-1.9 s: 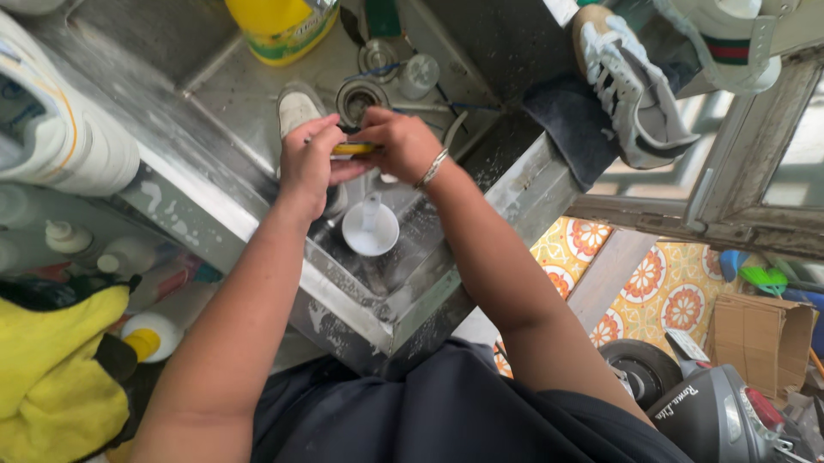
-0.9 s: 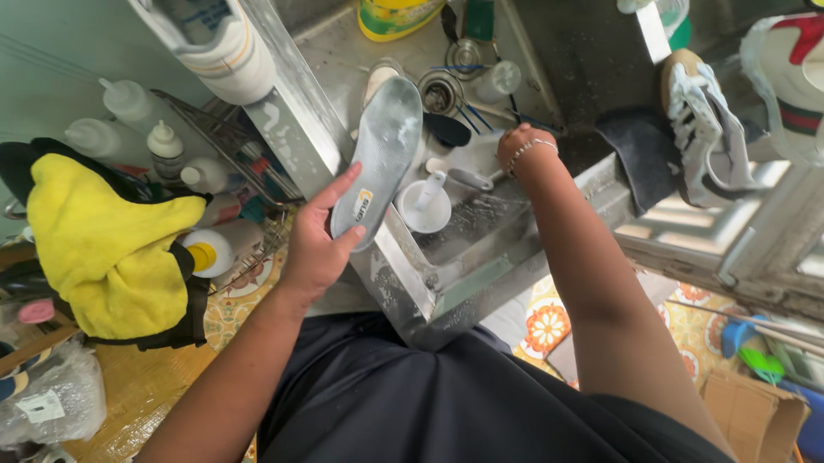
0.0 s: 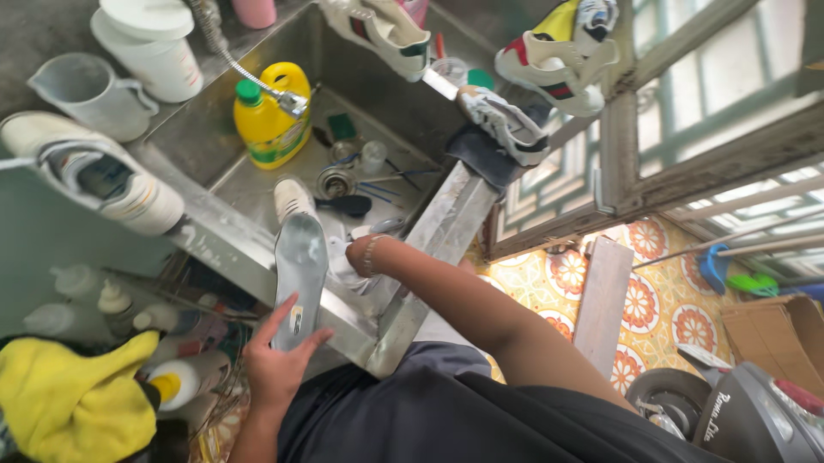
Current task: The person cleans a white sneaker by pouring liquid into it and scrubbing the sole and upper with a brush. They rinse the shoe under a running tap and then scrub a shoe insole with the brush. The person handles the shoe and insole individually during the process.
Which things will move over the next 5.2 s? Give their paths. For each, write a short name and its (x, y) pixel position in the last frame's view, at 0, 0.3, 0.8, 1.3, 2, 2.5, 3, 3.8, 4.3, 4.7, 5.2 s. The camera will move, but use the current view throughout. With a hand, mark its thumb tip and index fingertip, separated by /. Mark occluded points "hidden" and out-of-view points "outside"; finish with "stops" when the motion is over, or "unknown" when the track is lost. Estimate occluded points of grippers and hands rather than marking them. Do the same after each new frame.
grey shoe insole: (300, 277) (380, 267) (403, 243) (407, 238) (405, 243) (407, 232) (409, 243) (408, 244) (410, 235) (405, 244) (410, 234)
white scrub brush with blue bristles: (357, 237) (424, 187) (427, 212) (403, 240) (421, 215) (396, 234) (430, 198) (430, 210) (405, 241) (425, 214) (397, 251)
left hand: (327, 330)/(295, 292) (385, 324)/(359, 277) (401, 296)/(398, 258) (398, 293)/(403, 261) (400, 294)/(407, 264) (400, 292)/(408, 265) (401, 293)/(410, 266) (401, 292)/(411, 265) (400, 292)/(381, 241) (401, 295)/(375, 238) (402, 295)/(375, 236)
right hand: (366, 262)/(340, 246) (431, 212)/(424, 190) (436, 237)/(429, 213) (430, 251)/(420, 233) (429, 237)/(424, 219) (423, 243)/(414, 226) (432, 224)/(428, 210) (436, 242)/(429, 221) (432, 254)/(421, 228) (430, 249)/(421, 231) (425, 264)/(413, 236)

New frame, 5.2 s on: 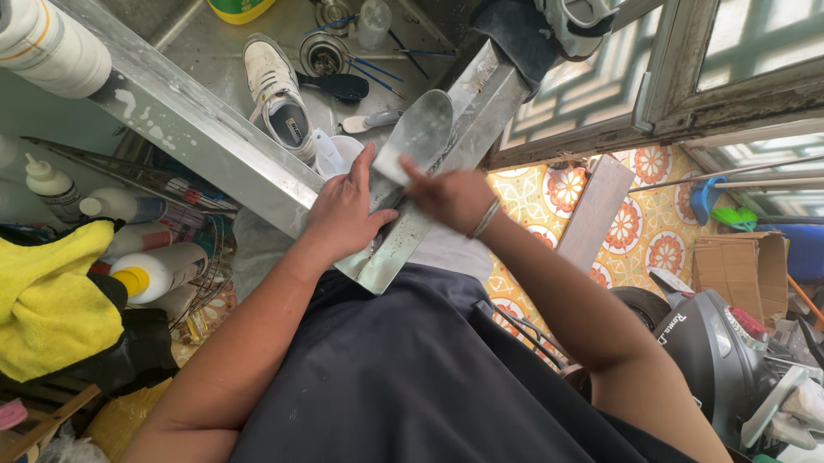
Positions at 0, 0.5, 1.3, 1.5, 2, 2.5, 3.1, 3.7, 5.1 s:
grey shoe insole: (409, 145) (402, 158) (402, 160) (408, 149) (412, 146) (405, 161) stops
white scrub brush with blue bristles: (393, 165) (414, 140) (428, 126) (382, 181) (388, 167) (439, 118) (445, 102) (445, 106) (452, 114)
left hand: (395, 217)/(366, 144) (393, 216)/(370, 146) (395, 221)/(377, 153) stops
right hand: (423, 183)/(412, 148) (442, 169)/(424, 140) (431, 169)/(421, 140) (414, 198)/(400, 164) (414, 197)/(406, 160) (432, 162)/(427, 132) (446, 140)/(438, 121) (444, 149)/(442, 126) (458, 154)/(449, 140)

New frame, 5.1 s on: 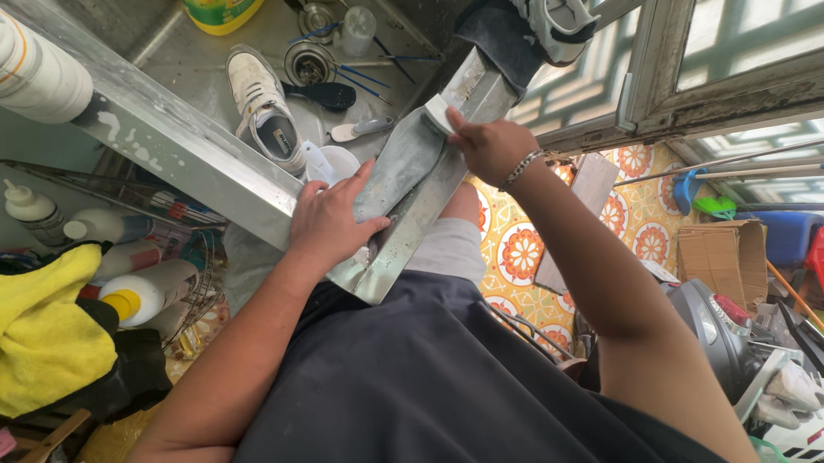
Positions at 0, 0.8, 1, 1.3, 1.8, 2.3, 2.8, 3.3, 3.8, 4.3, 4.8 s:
grey shoe insole: (399, 165) (392, 157) (390, 155) (378, 133) (332, 106) (208, 124) (243, 182) (381, 191) (386, 180) (388, 181) (391, 173)
white scrub brush with blue bristles: (440, 116) (406, 155) (465, 86) (448, 164) (404, 108) (318, 152) (345, 134) (418, 143) (401, 150) (416, 150) (392, 174)
left hand: (387, 227)/(369, 159) (384, 221)/(362, 153) (379, 218)/(351, 152) (388, 195)/(354, 150) (331, 122)/(306, 94) (191, 141)/(156, 133) (219, 202)/(192, 173) (379, 216)/(352, 198) (383, 230)/(389, 197) stops
right hand: (448, 156)/(438, 142) (434, 179)/(421, 147) (466, 118)/(470, 106) (418, 185)/(419, 188) (385, 154)/(394, 129) (341, 167)/(337, 164) (376, 150)/(360, 143) (433, 165)/(427, 140) (416, 183)/(413, 156) (430, 182)/(425, 149) (429, 200)/(414, 167)

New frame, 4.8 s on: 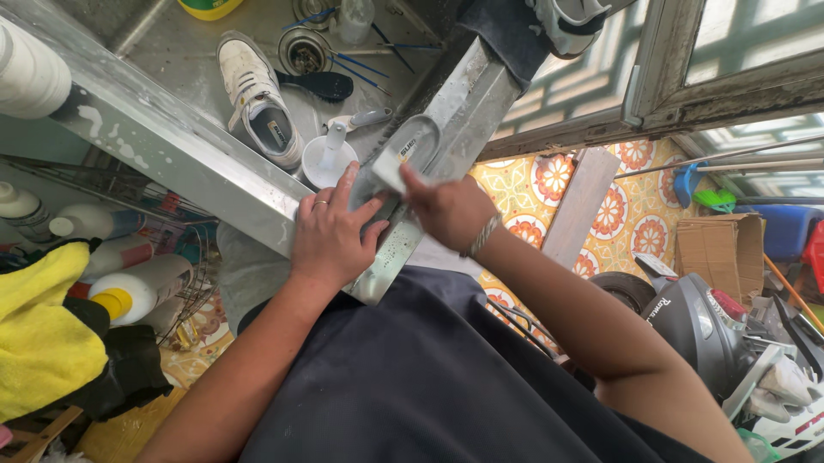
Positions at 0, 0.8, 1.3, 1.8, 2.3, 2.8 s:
white scrub brush with blue bristles: (390, 170) (433, 127) (422, 133) (378, 172) (389, 139) (408, 122)
right hand: (427, 197)/(412, 163) (440, 175)/(429, 149) (436, 171)/(423, 146) (415, 188)/(403, 156) (410, 185)/(397, 153) (409, 168)/(400, 135)

